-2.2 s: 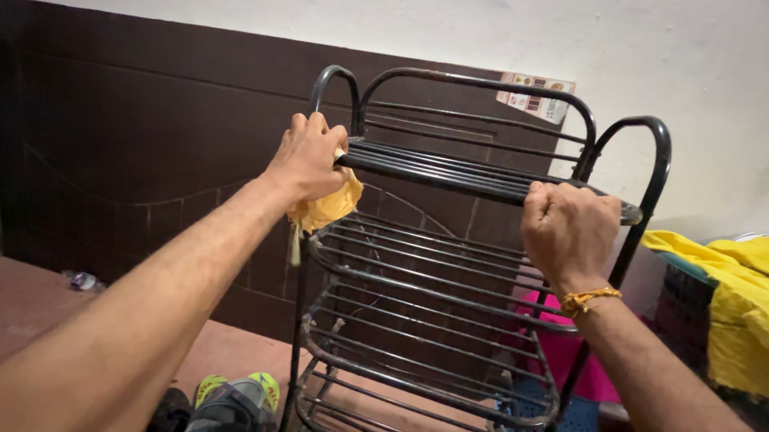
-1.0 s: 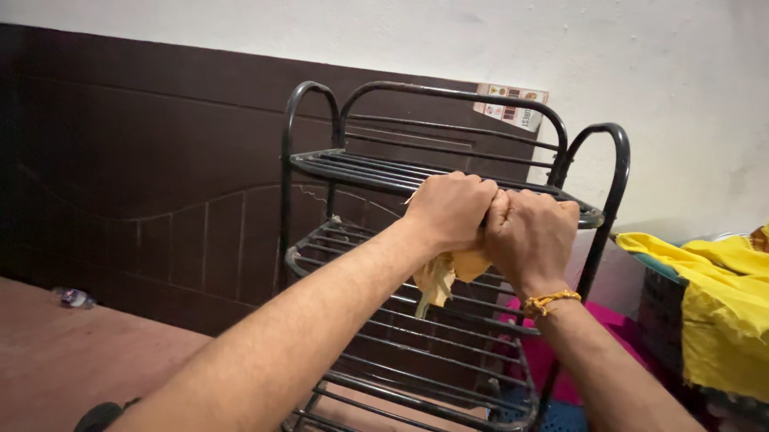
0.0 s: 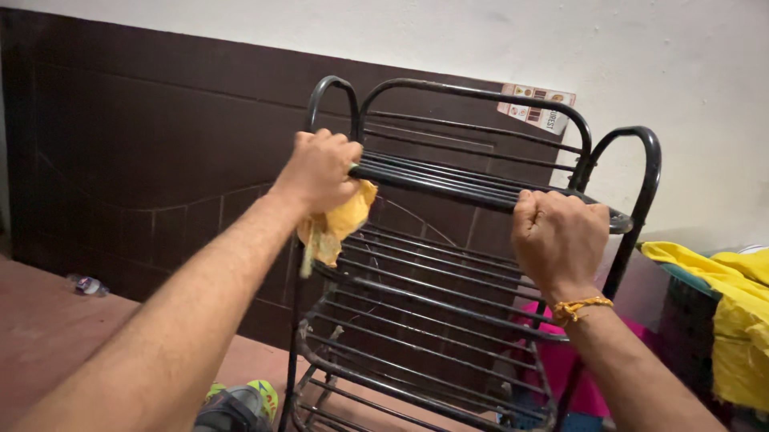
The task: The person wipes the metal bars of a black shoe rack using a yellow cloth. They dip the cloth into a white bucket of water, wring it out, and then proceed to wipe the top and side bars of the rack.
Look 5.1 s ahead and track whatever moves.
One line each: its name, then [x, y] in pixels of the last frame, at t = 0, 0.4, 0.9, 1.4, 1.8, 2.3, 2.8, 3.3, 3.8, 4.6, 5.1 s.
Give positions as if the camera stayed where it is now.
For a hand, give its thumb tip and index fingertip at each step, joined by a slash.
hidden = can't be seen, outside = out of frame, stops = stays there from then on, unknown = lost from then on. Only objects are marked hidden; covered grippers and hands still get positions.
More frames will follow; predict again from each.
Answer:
yellow cleaning cloth: [336, 223] [331, 216] [396, 239] [472, 257] [465, 256] [474, 262] [573, 279] [585, 270] [558, 244] [566, 263] [558, 270]
left hand: [356, 183]/[351, 167] [344, 174]/[342, 162] [420, 203]/[418, 185] [522, 204]/[515, 169] [498, 104]/[491, 142] [516, 180]/[470, 175] [501, 198]/[462, 195] [502, 204]/[468, 190] [505, 208]/[474, 196] stops
right hand: [525, 190]/[527, 212] [527, 192]/[529, 221] [530, 193]/[529, 220] [528, 204]/[532, 219] [469, 241]/[482, 178] [477, 213]/[481, 202] [582, 235]/[584, 222] [616, 210]/[590, 216] [579, 184]/[567, 182] [591, 233]/[561, 192] [608, 201]/[593, 200]

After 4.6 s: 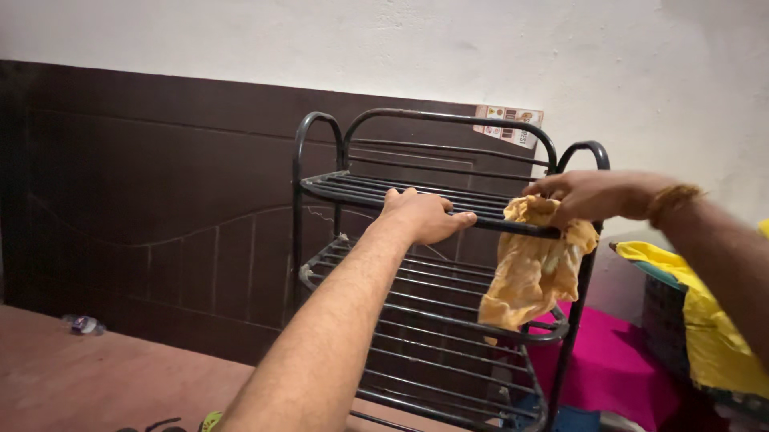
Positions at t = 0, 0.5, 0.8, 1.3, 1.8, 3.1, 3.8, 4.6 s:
yellow cleaning cloth: [536, 264] [530, 271] [519, 274] [506, 272] [427, 262] [499, 272] [523, 279] [397, 258]
left hand: [477, 220]/[451, 211] [472, 220]/[447, 211] [469, 219]/[444, 209] [470, 214]/[444, 214] [459, 212]/[441, 202] [420, 205]/[393, 221] [415, 207]/[387, 219] [411, 204]/[394, 201]
right hand: [553, 235]/[525, 201] [566, 206]/[554, 206] [535, 219]/[536, 210] [506, 212]/[503, 211] [441, 198]/[418, 195] [523, 215]/[521, 206] [537, 217]/[527, 210] [389, 194]/[379, 187]

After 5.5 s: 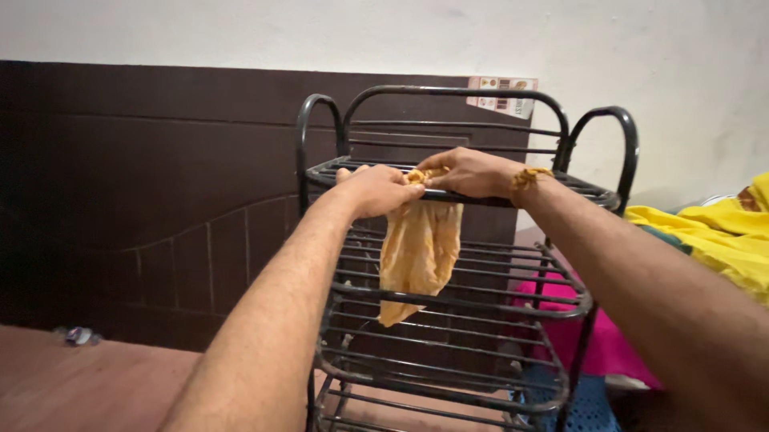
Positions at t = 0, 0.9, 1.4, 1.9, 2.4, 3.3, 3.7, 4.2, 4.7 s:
yellow cleaning cloth: [419, 247] [525, 257] [506, 256] [501, 255] [498, 253] [488, 251] [486, 248] [496, 254] [501, 253]
left hand: [423, 191]/[411, 192] [420, 189]/[399, 193] [425, 186]/[393, 204] [437, 193]/[381, 180] [441, 186]/[376, 166] [430, 186]/[381, 180] [426, 192]/[377, 196] [408, 148]/[377, 184] [370, 173]/[350, 165]
right hand: [423, 181]/[417, 175] [549, 192]/[541, 186] [500, 184]/[489, 180] [494, 184]/[484, 179] [490, 180]/[479, 177] [485, 181]/[475, 177] [481, 185]/[476, 185] [488, 188]/[480, 190] [488, 198]/[480, 196]

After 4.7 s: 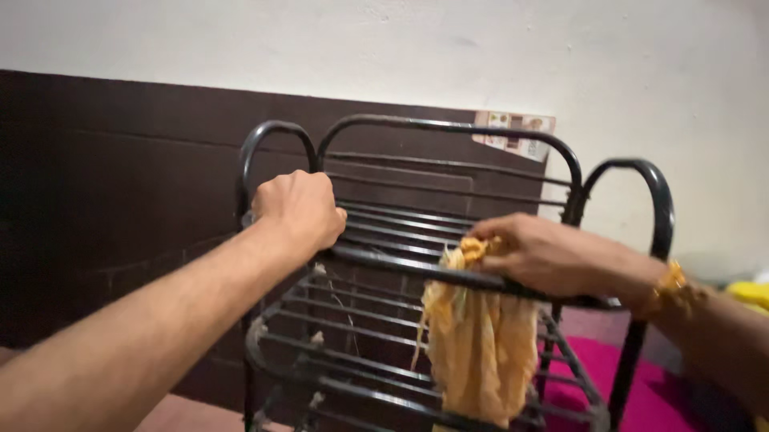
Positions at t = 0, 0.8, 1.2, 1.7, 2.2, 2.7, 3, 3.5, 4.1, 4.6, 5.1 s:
yellow cleaning cloth: [481, 338] [475, 321] [484, 302] [481, 310] [472, 326] [322, 311] [303, 314] [383, 329] [440, 351] [286, 322] [280, 319]
left hand: [336, 214]/[314, 201] [295, 201]/[290, 205] [289, 205]/[292, 207] [290, 213]/[294, 216] [293, 201]/[293, 184] [297, 206]/[300, 208] [301, 211]/[303, 212] [292, 226]/[292, 214] [292, 223]/[304, 189] [280, 164]/[290, 191] [280, 159]/[286, 190]
right hand: [469, 266]/[464, 256] [463, 254]/[453, 250] [477, 244]/[458, 238] [474, 257]/[457, 246] [460, 258]/[452, 250] [313, 238]/[313, 223] [319, 242]/[313, 233] [407, 259]/[409, 259] [432, 270]/[435, 267] [286, 225]/[279, 233] [281, 235]/[280, 225]

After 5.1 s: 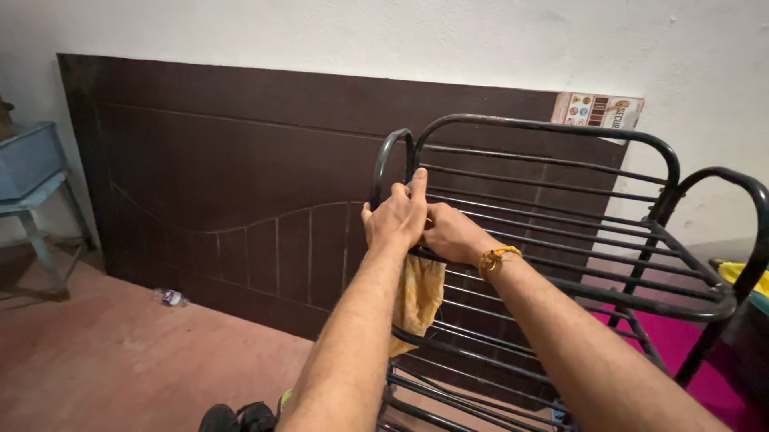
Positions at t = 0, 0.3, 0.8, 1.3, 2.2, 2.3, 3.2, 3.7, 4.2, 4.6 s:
yellow cleaning cloth: [417, 298] [422, 298] [525, 322] [629, 352] [454, 297] [443, 296] [570, 331] [660, 336] [602, 120] [443, 211]
left hand: [417, 173]/[407, 190] [416, 187]/[409, 199] [425, 215]/[414, 205] [421, 222]/[417, 202] [427, 216]/[421, 211] [426, 209]/[420, 208] [416, 216]/[418, 208] [451, 214]/[425, 219] [449, 218]/[423, 219] [418, 223]/[416, 209]
right hand: [416, 233]/[409, 222] [419, 236]/[416, 223] [544, 266]/[530, 253] [655, 286]/[638, 271] [450, 243]/[436, 228] [435, 240]/[430, 225] [599, 277]/[584, 257] [684, 268]/[663, 257] [680, 70]/[688, 55] [454, 198]/[445, 183]

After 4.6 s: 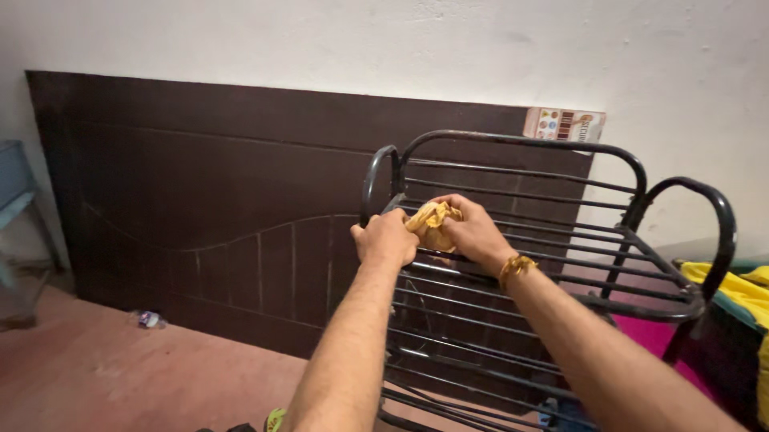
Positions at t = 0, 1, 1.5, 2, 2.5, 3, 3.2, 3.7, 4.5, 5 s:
yellow cleaning cloth: [434, 226] [409, 226] [408, 224] [452, 237] [527, 251] [488, 255] [450, 245] [416, 239] [513, 262] [591, 271]
left hand: [410, 238]/[407, 225] [400, 226]/[391, 206] [399, 225]/[392, 213] [400, 234]/[394, 211] [399, 236]/[397, 210] [399, 236]/[396, 212] [403, 233]/[396, 214] [406, 233]/[396, 215] [401, 233]/[394, 213] [402, 239]/[391, 215]
right hand: [445, 213]/[435, 198] [404, 240]/[401, 224] [401, 237]/[397, 227] [464, 247]/[456, 237] [528, 259]/[526, 254] [472, 249]/[483, 252] [438, 245]/[449, 239] [405, 242]/[413, 229] [512, 259]/[505, 247] [582, 276]/[577, 261]

